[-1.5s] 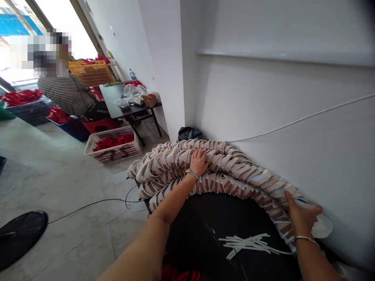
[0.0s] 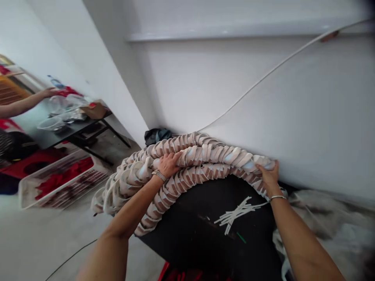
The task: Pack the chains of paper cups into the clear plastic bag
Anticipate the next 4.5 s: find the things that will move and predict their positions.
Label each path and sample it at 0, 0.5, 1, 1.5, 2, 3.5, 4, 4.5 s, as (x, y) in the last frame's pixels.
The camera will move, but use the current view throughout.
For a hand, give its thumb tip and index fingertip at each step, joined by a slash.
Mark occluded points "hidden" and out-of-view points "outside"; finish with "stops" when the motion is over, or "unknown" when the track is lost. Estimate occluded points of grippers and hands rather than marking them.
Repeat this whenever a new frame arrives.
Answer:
chain of nested beige paper cups: (214, 155) (215, 152) (216, 152) (243, 158) outside outside outside outside
clear plastic bag: (331, 234) (331, 234) (331, 234) (331, 234) (331, 234) (331, 234) outside outside
left hand: (178, 167)/(180, 152) (188, 162)/(187, 148) (187, 162)/(188, 150) (195, 168)/(201, 153) (366, 274)/outside outside (339, 238)/(331, 221) (350, 199)/(335, 201)
right hand: (256, 163)/(274, 159) (242, 155)/(266, 156) (245, 157)/(264, 150) (298, 185)/(351, 186) unknown

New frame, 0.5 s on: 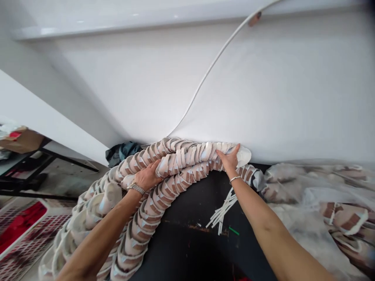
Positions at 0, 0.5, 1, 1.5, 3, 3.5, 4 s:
chain of nested beige paper cups: (190, 155) (192, 156) (215, 158) outside outside outside outside
clear plastic bag: (319, 215) (319, 215) (319, 215) (319, 215) (319, 215) outside outside
left hand: (164, 175)/(160, 159) (163, 175)/(161, 161) (170, 183)/(172, 164) (331, 234)/(354, 223) outside (306, 204)/(298, 191) (307, 170)/(297, 174)
right hand: (217, 151)/(239, 146) (219, 153)/(235, 141) (267, 171)/(305, 160) unknown

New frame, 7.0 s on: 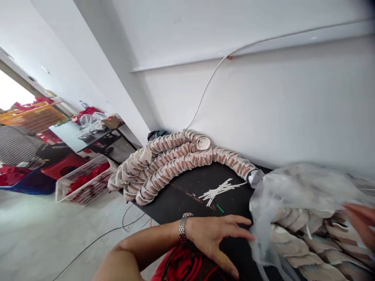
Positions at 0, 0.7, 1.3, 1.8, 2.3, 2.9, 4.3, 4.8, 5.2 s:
short stack of nested paper cups: (136, 162) (136, 162) (141, 167) (164, 162) (216, 151) (216, 149) stops
left hand: outside/(254, 242) (128, 175)/(121, 167) (134, 179)/(125, 170) (153, 170)/(151, 159) (200, 151)/(207, 142) (203, 147)/(201, 141) (200, 143)/(195, 136) (196, 141)/(191, 133) (193, 139)/(187, 133)

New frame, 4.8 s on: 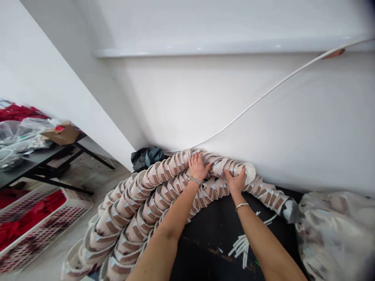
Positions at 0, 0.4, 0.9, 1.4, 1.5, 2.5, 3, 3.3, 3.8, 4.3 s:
second chain of nested beige paper cups: (179, 162) (180, 163) (183, 163) (184, 163) (185, 162) (191, 159) stops
left hand: (208, 164)/(201, 153) (204, 161)/(194, 152) (202, 162)/(195, 152) (193, 160)/(191, 149) (190, 162)/(189, 150) (187, 169)/(186, 158) (176, 172)/(172, 160) (178, 174)/(174, 162) (164, 177)/(156, 166) (164, 184)/(159, 166)

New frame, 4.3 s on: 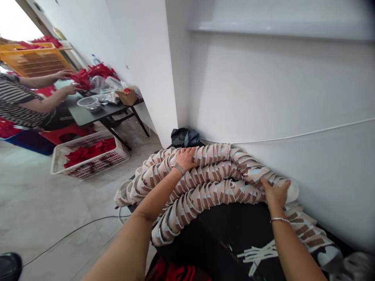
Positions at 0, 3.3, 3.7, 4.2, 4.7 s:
second chain of nested beige paper cups: (223, 154) hidden outside outside hidden

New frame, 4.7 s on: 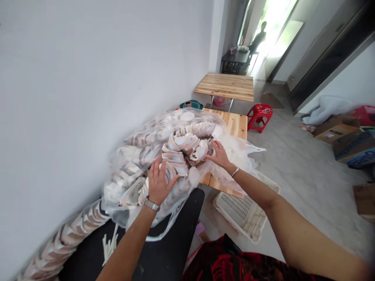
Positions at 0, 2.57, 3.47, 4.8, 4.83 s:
left hand: (178, 178)/(167, 163) outside unknown

